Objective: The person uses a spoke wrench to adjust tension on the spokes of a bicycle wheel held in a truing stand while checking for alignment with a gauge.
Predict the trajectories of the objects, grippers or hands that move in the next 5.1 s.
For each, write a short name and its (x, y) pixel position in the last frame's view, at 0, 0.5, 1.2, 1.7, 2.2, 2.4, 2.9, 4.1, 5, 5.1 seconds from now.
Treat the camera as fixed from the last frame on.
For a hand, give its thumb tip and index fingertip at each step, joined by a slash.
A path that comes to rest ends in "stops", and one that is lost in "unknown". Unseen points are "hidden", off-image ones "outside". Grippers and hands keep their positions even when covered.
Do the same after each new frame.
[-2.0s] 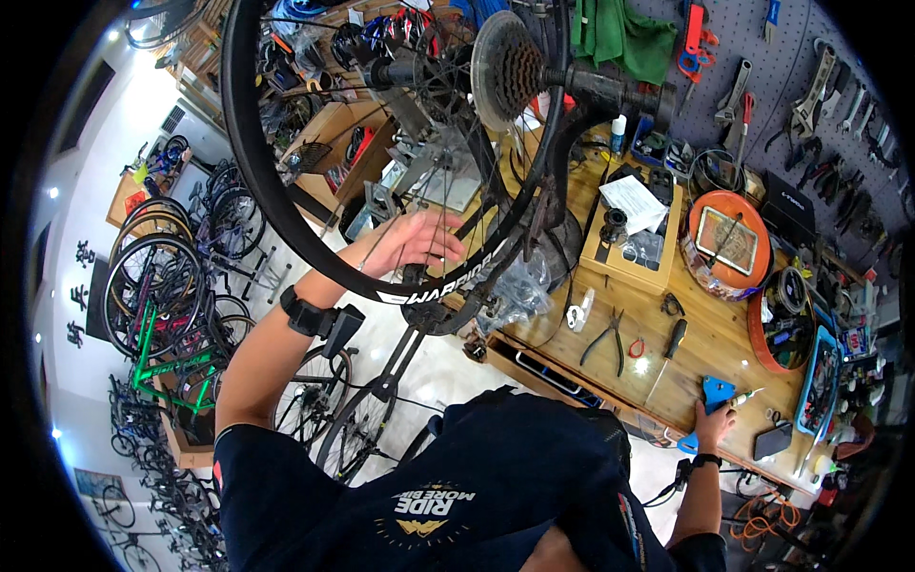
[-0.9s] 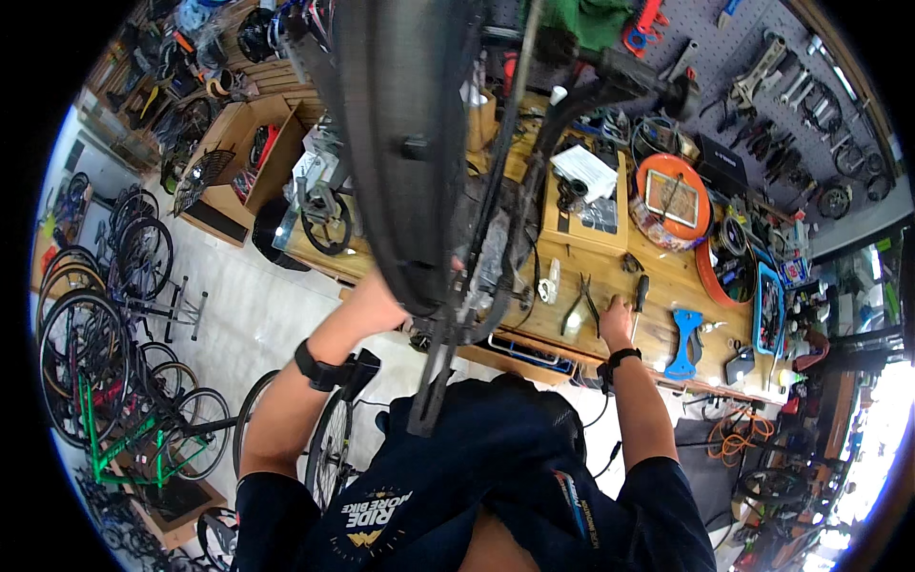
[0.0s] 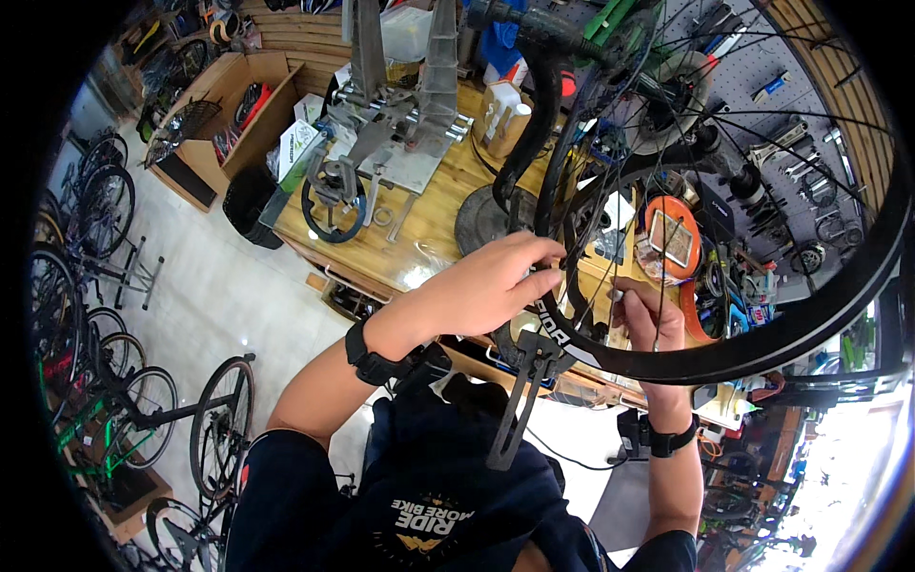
black Warrior bicycle wheel: (701, 143) (698, 151) (711, 164) (703, 147) (719, 140) stops
red spoke wrench: (618, 296) (583, 281) (582, 272) (582, 282) (584, 277) (584, 275) (576, 276) (567, 281) (573, 275) (573, 273)
left hand: (553, 279)/(557, 252) (570, 278)/(565, 247) (574, 282)/(568, 250) (567, 282)/(579, 252) (593, 285)/(571, 216) (606, 300)/(566, 223) (597, 300)/(557, 231) (595, 304)/(550, 228) (595, 300)/(554, 236) (594, 299)/(554, 235)
right hand: (630, 296)/(614, 286) (579, 292)/(578, 284) (565, 283)/(577, 260) (568, 288)/(578, 276) (567, 281)/(566, 277) (570, 275)/(566, 260) (572, 292)/(558, 287) (552, 267)/(572, 294) (568, 284)/(556, 284) (565, 284)/(552, 282)

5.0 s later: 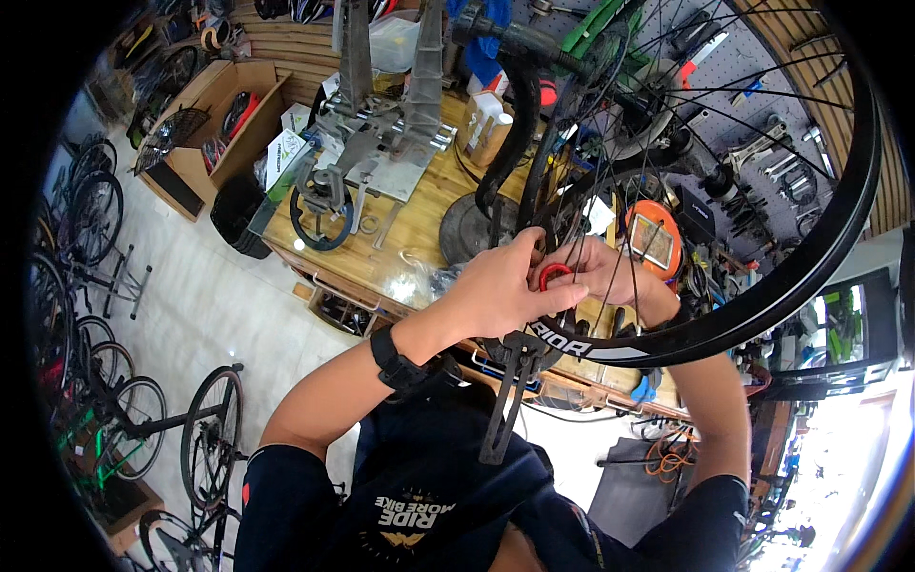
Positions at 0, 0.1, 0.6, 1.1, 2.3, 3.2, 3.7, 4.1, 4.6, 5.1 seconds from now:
black Warrior bicycle wheel: (686, 143) (689, 144) (681, 133) (683, 139) (693, 142) (684, 149) (569, 96) (534, 77) (517, 56) (548, 81)
red spoke wrench: (555, 276) (554, 274) (579, 250) (580, 301) (564, 289) (555, 279) (540, 274) (525, 271) (520, 269) (564, 290)
left hand: (576, 298)/(536, 239) (575, 297)/(535, 239) (574, 290)/(544, 227) (554, 280)/(554, 268) (539, 280)/(543, 265) (558, 294)/(550, 271) (565, 296)/(529, 281) (539, 297)/(506, 294) (539, 291)/(515, 283) (575, 291)/(582, 284)
right hand: (550, 284)/(538, 285) (547, 284)/(535, 283) (584, 251)/(594, 253) (577, 291)/(581, 272) (565, 296)/(554, 275) (552, 297)/(556, 278) (593, 317)/(592, 304) (558, 265)/(554, 245) (509, 263)/(516, 230) (522, 272)/(526, 238)

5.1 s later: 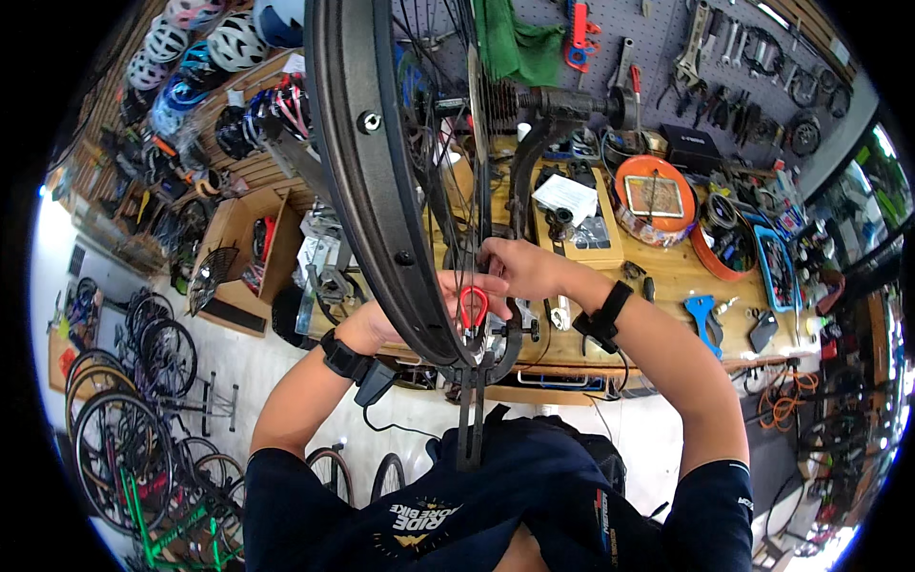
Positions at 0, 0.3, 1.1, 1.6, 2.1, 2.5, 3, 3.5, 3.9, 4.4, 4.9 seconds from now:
black Warrior bicycle wheel: (400, 136) (409, 139) (393, 126) (412, 135) (415, 138) (408, 138) (420, 151) (490, 141) (501, 141) (460, 158) (482, 153)
red spoke wrench: (472, 306) (470, 304) (468, 299) (466, 300) (474, 300) (466, 295) (476, 288) (461, 291) (478, 240) (585, 240) (601, 266)
left hand: (468, 306)/(503, 290) (483, 312)/(485, 305) (490, 303)/(487, 296) (436, 296)/(490, 294) (493, 299)/(479, 305) (504, 301)/(460, 313) (499, 301)/(466, 307) (451, 273)/(454, 247) (468, 267)/(478, 243) (338, 211)/(372, 161) (434, 291)/(440, 204)
right hand: (485, 294)/(484, 261) (482, 294)/(487, 266) (466, 284)/(476, 262) (468, 296)/(465, 281) (470, 285)/(474, 269) (467, 281)/(477, 266) (480, 263)/(492, 251) (474, 278)/(470, 282) (500, 227)/(483, 220) (595, 229)/(582, 220) (610, 253)/(597, 245)

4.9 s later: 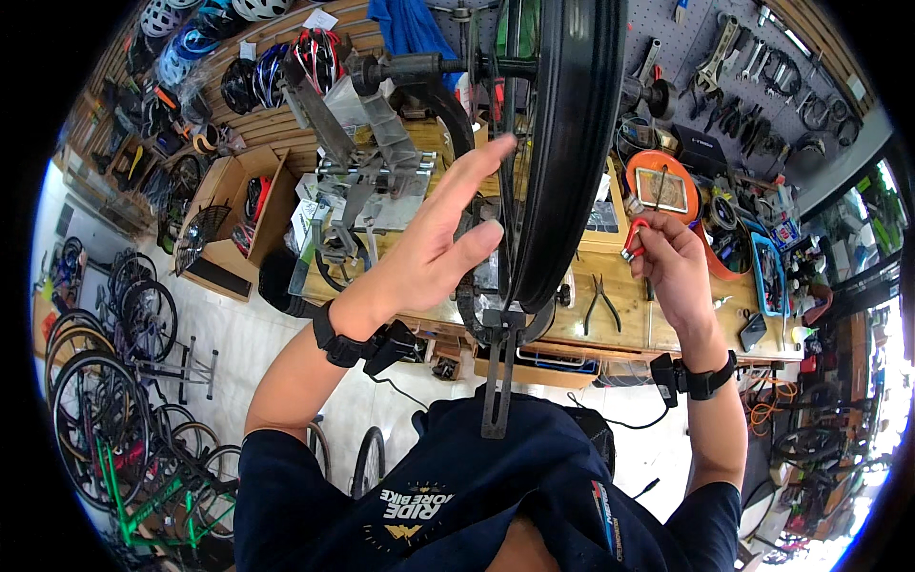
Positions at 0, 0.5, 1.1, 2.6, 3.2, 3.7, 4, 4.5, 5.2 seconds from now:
black Warrior bicycle wheel: (565, 107) (546, 112) (512, 112) (501, 105) (490, 107) (538, 158) (429, 106) (443, 105) (446, 104)
red spoke wrench: (635, 239) (637, 253) (636, 265) (625, 316) (624, 329) (629, 315) (629, 306) (631, 290) (631, 290)
left hand: (501, 233)/(506, 151) (507, 206)/(541, 132) (483, 189)/(505, 193) (521, 182)/(550, 206) (587, 220)/(566, 78) (507, 183)/(496, 121) (470, 206)/(476, 203) (478, 211)/(472, 217) (447, 172)/(476, 206)
right hand: (645, 228)/(632, 219) (643, 242)/(632, 234) (641, 257)/(629, 251) (653, 307)/(646, 301) (651, 317)/(644, 313) (630, 312)/(627, 318) (610, 307)/(611, 306) (678, 308)/(701, 297) (693, 331)/(711, 323)

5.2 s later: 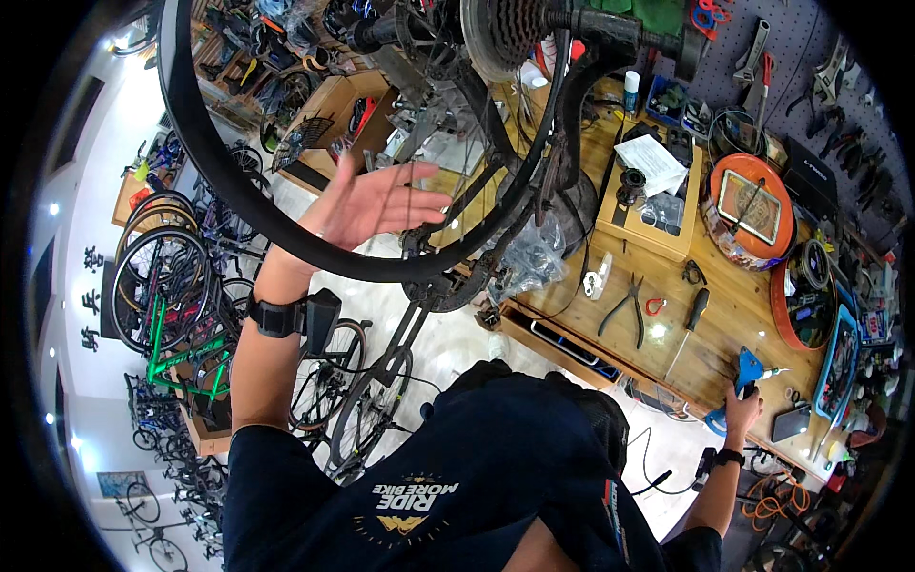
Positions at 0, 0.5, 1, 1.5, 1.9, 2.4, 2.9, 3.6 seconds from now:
black Warrior bicycle wheel: (372, 71) (369, 70) (371, 66) (378, 66) (377, 60) (373, 54) (367, 56) (407, 14)
blue spoke tension meter: (739, 386) (746, 384) (729, 394) (730, 394) (736, 369) (547, 207) (501, 199) (534, 210)
left hand: (337, 141)/(433, 165) (295, 134)/(383, 123) (320, 221)/(418, 205) (313, 269)/(417, 235) (417, 280)/(430, 235) (363, 302)/(340, 241) (389, 291)/(372, 260) (377, 282)/(365, 254)
right hand: (731, 386)/(756, 387) (743, 377)/(751, 383) (724, 398)/(750, 390) (723, 397)/(750, 388) (725, 378)/(762, 348) (576, 250)/(574, 193) (536, 237)/(531, 185) (521, 215)/(523, 171)

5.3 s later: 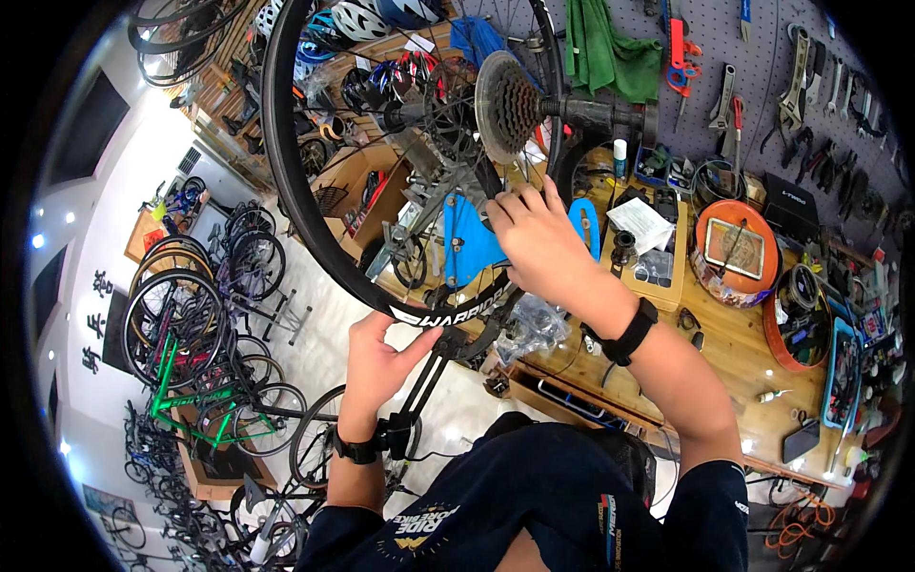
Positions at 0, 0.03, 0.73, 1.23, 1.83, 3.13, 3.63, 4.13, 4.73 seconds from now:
black Warrior bicycle wheel: (415, 122) (415, 121) (414, 124) (415, 134) (409, 169) (453, 160) (567, 176) (570, 194) (445, 152)
blue spoke tension meter: (508, 239) (508, 238) (502, 245) (525, 244) (729, 395) (713, 398) stops
left hand: (435, 332)/(423, 313) (434, 332)/(422, 313) (432, 330)/(422, 312) (434, 330)/(424, 309) (430, 342)/(424, 318) (472, 239)/(496, 213) (498, 271)/(515, 239) (509, 265)/(520, 242) (501, 259)/(514, 242)
right hand: (520, 240)/(499, 209) (519, 240)/(499, 207) (520, 258)/(509, 228) (551, 255)/(548, 231) (728, 397)/(747, 378) (664, 398)/(676, 392) (578, 521)/(577, 524) (567, 511)/(573, 512) (644, 356)/(651, 346)

